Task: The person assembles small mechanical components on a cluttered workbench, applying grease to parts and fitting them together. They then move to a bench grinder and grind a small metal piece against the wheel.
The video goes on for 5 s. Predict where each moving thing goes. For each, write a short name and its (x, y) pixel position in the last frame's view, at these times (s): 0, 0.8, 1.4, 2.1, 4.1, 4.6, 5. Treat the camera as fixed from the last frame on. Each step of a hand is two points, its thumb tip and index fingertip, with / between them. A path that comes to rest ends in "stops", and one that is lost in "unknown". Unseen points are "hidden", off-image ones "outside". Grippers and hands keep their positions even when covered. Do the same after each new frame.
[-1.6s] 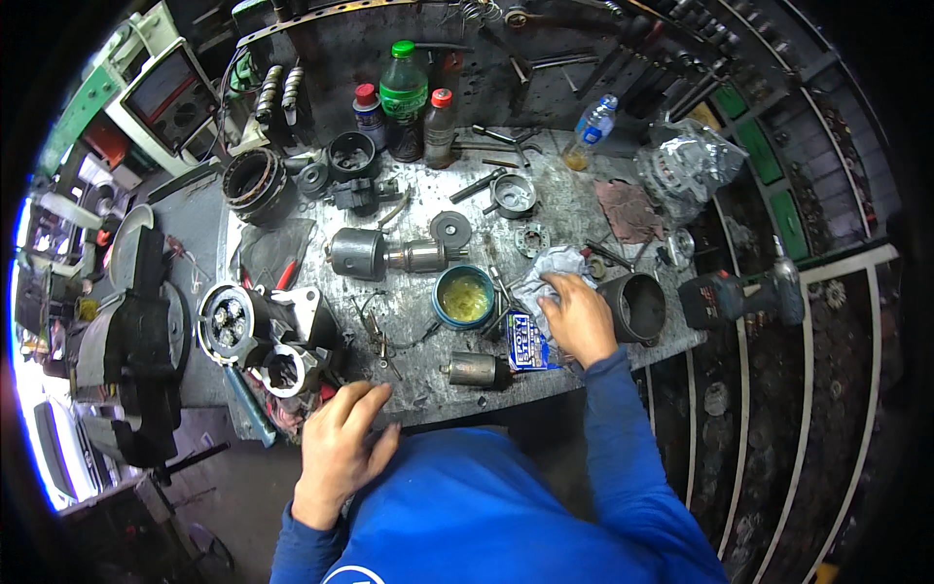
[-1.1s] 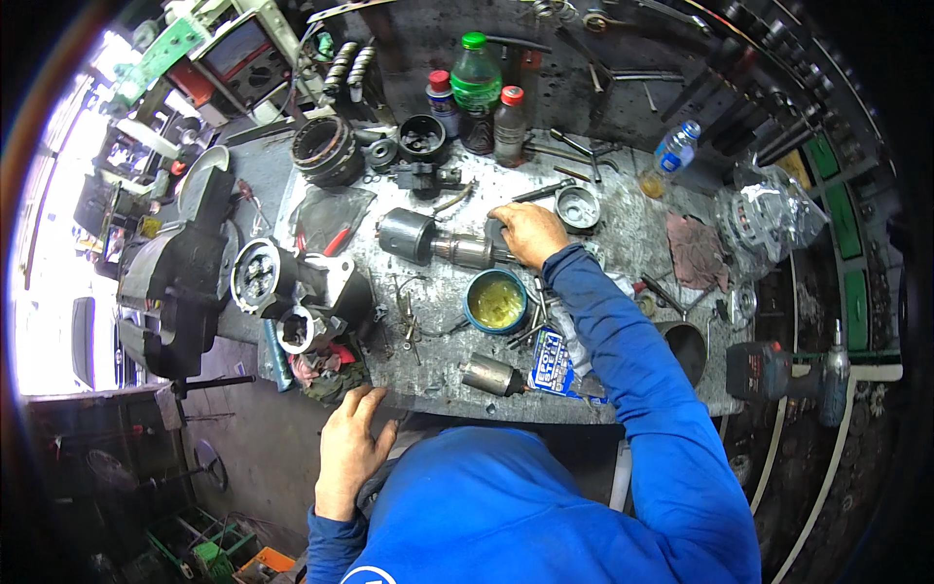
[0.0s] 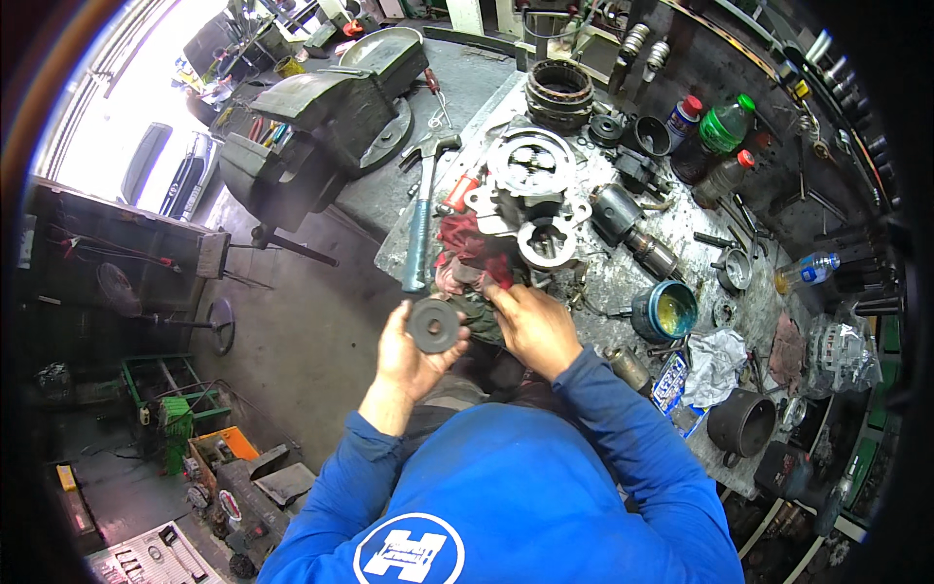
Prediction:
dark round metal cover plate: (433, 326) (371, 247) (423, 263) (422, 282) (415, 285) (405, 263) (414, 262)
red and black rag: (473, 260) (412, 232) (401, 311) (469, 267) (454, 257) (422, 268) (420, 310)
left hand: (405, 301)/(443, 298) (380, 235)/(402, 237) (407, 267)/(441, 258) (426, 253)/(449, 264) (403, 256)/(441, 264) (397, 244)/(423, 239) (415, 243)/(441, 242)
right hand: (502, 314)/(491, 289) (382, 286)/(375, 254) (420, 282)/(431, 264) (437, 310)/(422, 279) (439, 268)/(447, 238) (410, 292)/(413, 272) (403, 267)/(421, 255)

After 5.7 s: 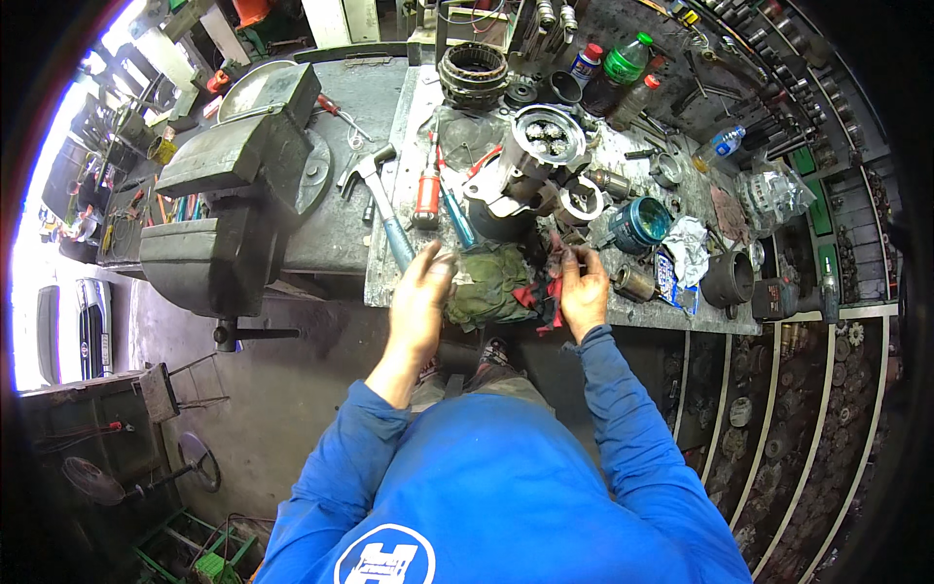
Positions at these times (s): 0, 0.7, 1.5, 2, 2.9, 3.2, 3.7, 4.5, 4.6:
dark round metal cover plate: (442, 263) (479, 291) (496, 302) (563, 304) (542, 311) (534, 314) (610, 158) (542, 146) (541, 147)
red and black rag: (549, 285) (577, 278) stops
green camouflage rag: (487, 286) (484, 267) (479, 277) (493, 289) (489, 274) (479, 289) stops
left hand: (443, 273)/(439, 247) (467, 301)/(464, 266) (467, 300)/(466, 264) (467, 300)/(466, 263) (454, 309)/(450, 270) (453, 313)/(450, 275) (459, 250)/(454, 212) (515, 139)/(498, 127) (514, 141)/(502, 131)
right hand: (562, 254)/(562, 253) (484, 305)/(480, 275) (501, 320)/(498, 290) (565, 313)/(564, 281) (488, 323)/(476, 298) (540, 332)/(521, 306) (596, 197)/(595, 128) (552, 131)/(541, 123) (549, 134)/(538, 128)

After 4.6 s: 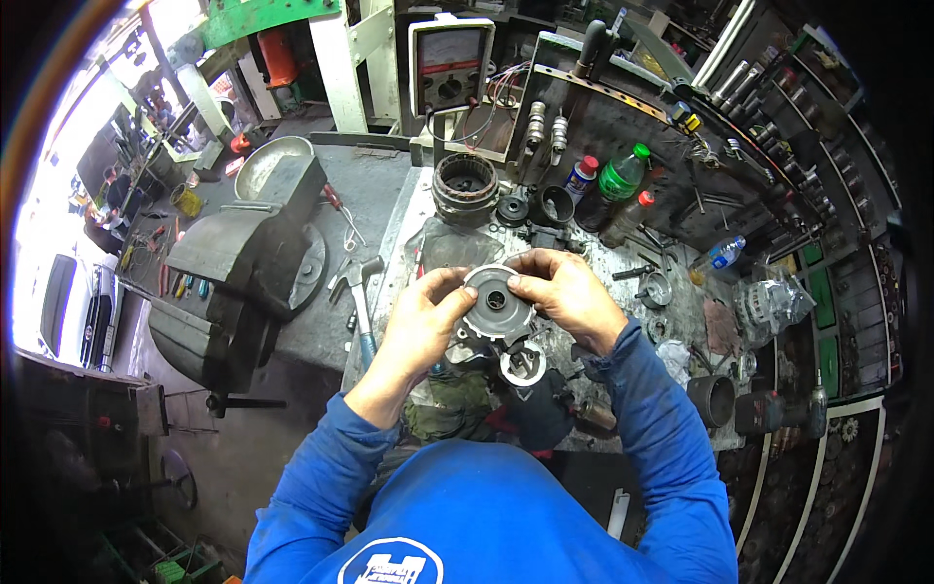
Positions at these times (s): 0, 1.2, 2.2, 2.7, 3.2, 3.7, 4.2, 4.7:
blue-handled screwdriver: (436, 365) (436, 365) (436, 365) (430, 346) (424, 342) (477, 410) (693, 353) (580, 219)
left hand: (473, 290)/(469, 271) (449, 331)/(450, 291) (488, 313)/(496, 279) (485, 313)/(502, 277) (492, 314)/(513, 282) (487, 310)/(510, 279) stops
right hand: (512, 280)/(507, 267) (637, 394)/(640, 386) (571, 385)/(570, 370) (429, 378)/(424, 358) (432, 383)/(443, 359) (495, 437)/(504, 423) (762, 352)/(740, 299) (582, 181)/(576, 176)

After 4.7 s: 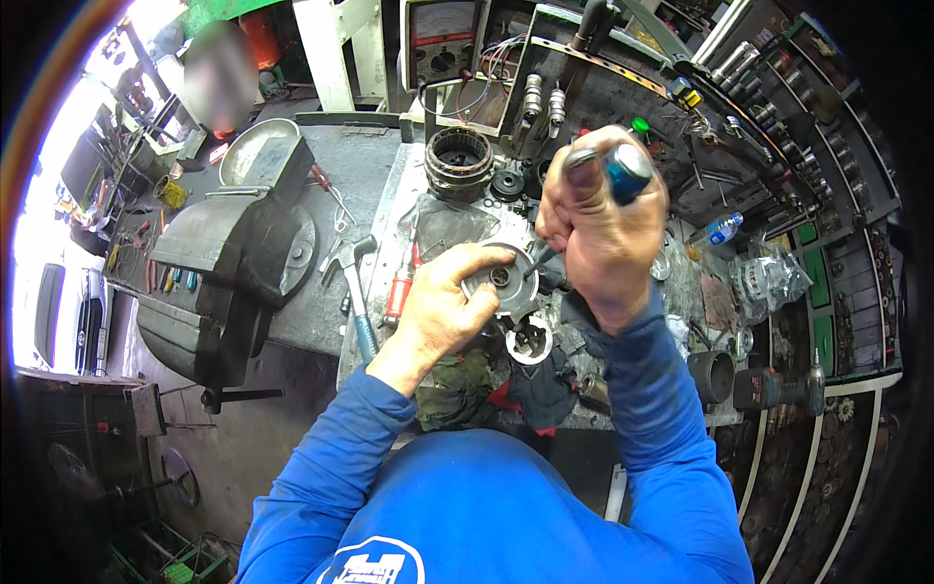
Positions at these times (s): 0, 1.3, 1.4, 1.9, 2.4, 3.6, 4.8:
blue-handled screwdriver: (613, 187) (642, 215) (638, 226) (619, 152) (718, 275) (643, 334) (643, 334)
cylindrical metal solenoid body: (594, 393) (594, 393) (594, 393) (594, 393) (594, 393) hidden (515, 388)
left hand: (488, 290)/(505, 257) (493, 258)/(505, 227) (489, 262)/(504, 240) (495, 265)/(508, 245) (400, 320)/(390, 280) (403, 312)/(390, 280) (551, 405)/(534, 386)
right hand: (608, 148)/(594, 145) (607, 215)/(590, 194) (592, 230)/(579, 209) (548, 127)/(551, 134) (698, 274)/(708, 256) (573, 364)/(577, 344) (664, 350)/(661, 340)

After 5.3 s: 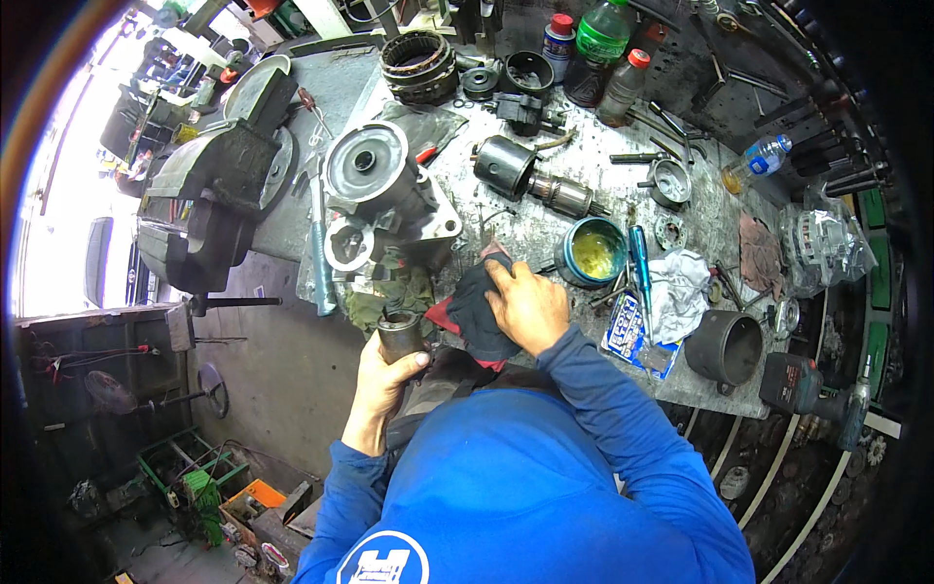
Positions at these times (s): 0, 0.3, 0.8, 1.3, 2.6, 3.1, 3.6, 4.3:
red and black rag: (479, 310) (504, 300) (693, 295) (693, 295) (693, 295) (693, 295) (693, 295) hidden
cylindrical metal solenoid body: (401, 336) (408, 322) (393, 309) (379, 321) (562, 316) (545, 318) hidden hidden
small metal plunger with slotted tip: hidden hidden hidden hidden (601, 338) (393, 368) (251, 419) (155, 360)
small dark ring-shaped part: hidden hidden hidden hidden hidden (455, 333) (295, 395) (162, 307)
left hand: (425, 357)/(412, 331) (427, 350)/(420, 310) (409, 338)/(408, 300) (400, 348)/(393, 316) (548, 331)/(556, 289) (397, 385)/(390, 357) (250, 426)/(246, 415) (156, 366)/(153, 360)
right hand: (493, 297)/(494, 270) (533, 297)/(531, 282) (508, 289)/(501, 269) (464, 275)/(453, 263) (618, 341)/(583, 325) (459, 335)/(448, 335) (292, 408)/(297, 393) (158, 310)/(167, 308)

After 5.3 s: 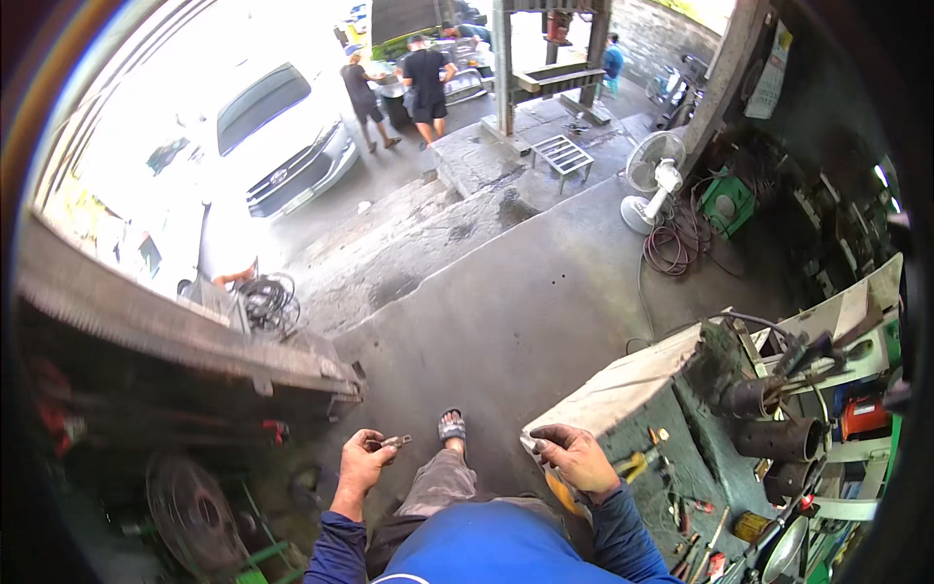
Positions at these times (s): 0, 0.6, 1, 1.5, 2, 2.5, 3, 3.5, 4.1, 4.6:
small metal plunger with slotted tip: (390, 442) (369, 343) (428, 243) (494, 119) (508, 135) (521, 113) (597, 76) (648, 60) (672, 59) (676, 65)
small dark ring-shaped part: (531, 441) (580, 336) (612, 225) (637, 161) (638, 117) (630, 118) (651, 99) (667, 85) hidden hidden
left hand: (392, 448)/(383, 438) (376, 342)/(369, 347) (433, 241)/(424, 247) (497, 117)/(491, 121) (515, 137)/(508, 141) (523, 111)/(519, 113) (598, 74)/(597, 77) (646, 57)/(647, 60) (669, 56)/(670, 59) (675, 63)/(674, 65)
right hand: (536, 445)/(531, 438) (573, 334)/(580, 335) (606, 222)/(609, 228) (631, 157)/(635, 164) (634, 115)/(636, 118) (626, 116)/(630, 121) (627, 99)/(629, 102) (664, 83)/(667, 87) (686, 82)/(692, 82) (687, 84)/(691, 87)

